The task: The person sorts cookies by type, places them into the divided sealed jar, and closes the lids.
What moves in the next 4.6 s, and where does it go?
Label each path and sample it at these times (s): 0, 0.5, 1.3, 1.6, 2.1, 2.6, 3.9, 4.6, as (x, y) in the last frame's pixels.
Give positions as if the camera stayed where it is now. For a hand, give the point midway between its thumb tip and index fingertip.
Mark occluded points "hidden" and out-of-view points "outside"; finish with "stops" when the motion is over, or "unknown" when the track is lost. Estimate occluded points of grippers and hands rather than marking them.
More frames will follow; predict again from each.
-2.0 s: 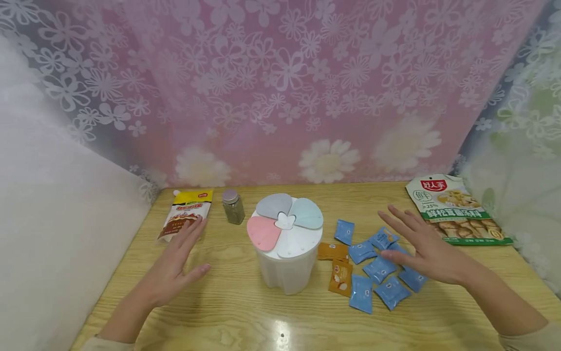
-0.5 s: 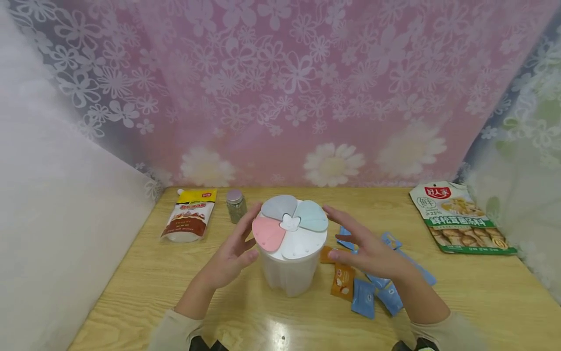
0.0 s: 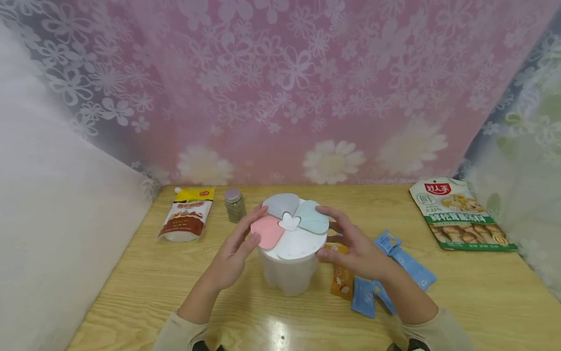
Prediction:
left hand: (269, 222) (269, 220) (281, 233) (276, 224) stops
right hand: (324, 230) (322, 230) (319, 229) (319, 230) (320, 229) (330, 230) (335, 250) (336, 244)

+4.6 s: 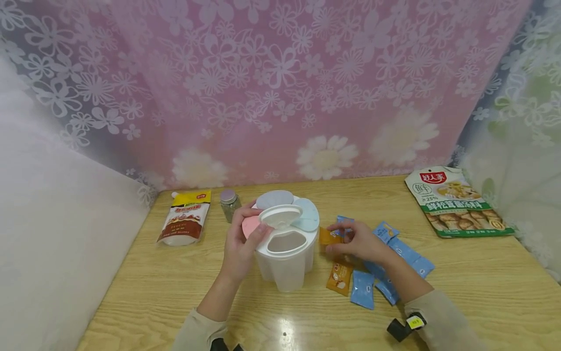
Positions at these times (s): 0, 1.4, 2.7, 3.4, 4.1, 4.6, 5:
orange cookie packet: (332, 238) (347, 231) (300, 218) hidden hidden hidden hidden
right hand: (333, 239) (357, 229) (316, 218) (309, 232) (329, 236) (338, 252) (345, 258)

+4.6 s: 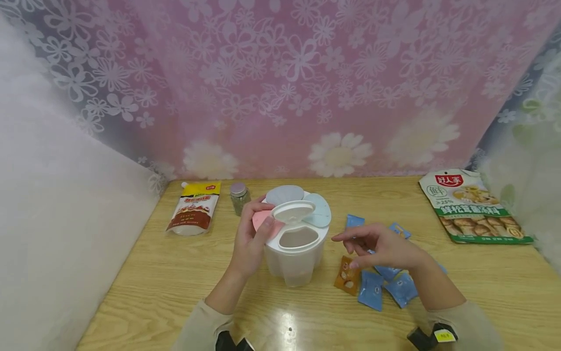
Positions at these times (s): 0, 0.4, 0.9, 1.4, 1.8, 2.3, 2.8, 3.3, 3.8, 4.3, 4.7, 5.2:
orange cookie packet: (348, 276) (348, 276) (348, 276) (347, 273) (346, 267) (346, 259) (349, 248) (356, 235) (334, 218) (313, 226) (306, 231) hidden
right hand: (350, 252) (355, 258) (349, 264) (352, 266) (353, 264) (352, 257) (354, 247) (360, 232) (343, 217) (322, 219) (318, 224) (327, 212)

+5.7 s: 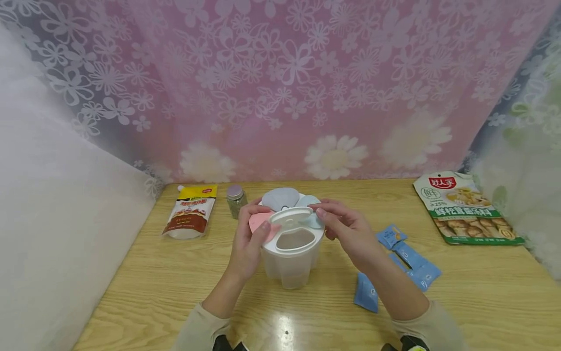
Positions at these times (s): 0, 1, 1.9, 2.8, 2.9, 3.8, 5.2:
left hand: (275, 217) (281, 222) (281, 224) (269, 210) (271, 210) (284, 221) (287, 227)
right hand: (319, 212) (315, 220) (315, 222) (327, 226) (323, 223) (318, 223) (318, 222)

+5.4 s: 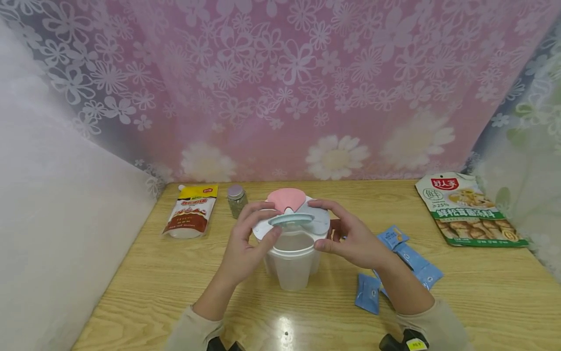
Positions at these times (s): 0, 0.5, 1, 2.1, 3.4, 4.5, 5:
blue cookie packet: (367, 293) (367, 293) (367, 293) (367, 293) (369, 289) (366, 257) (357, 239)
right hand: (318, 222) (318, 223) (330, 222) (371, 265) (372, 288) (375, 256) (373, 246)

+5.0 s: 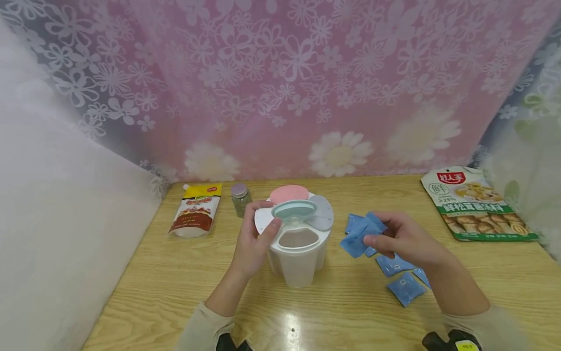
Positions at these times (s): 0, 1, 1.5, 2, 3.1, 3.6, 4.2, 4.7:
blue cookie packet: (362, 235) (307, 229) hidden hidden hidden hidden hidden hidden
right hand: (378, 242) (319, 234) (320, 235) (335, 232) (360, 214) (363, 213) (363, 223) (367, 225)

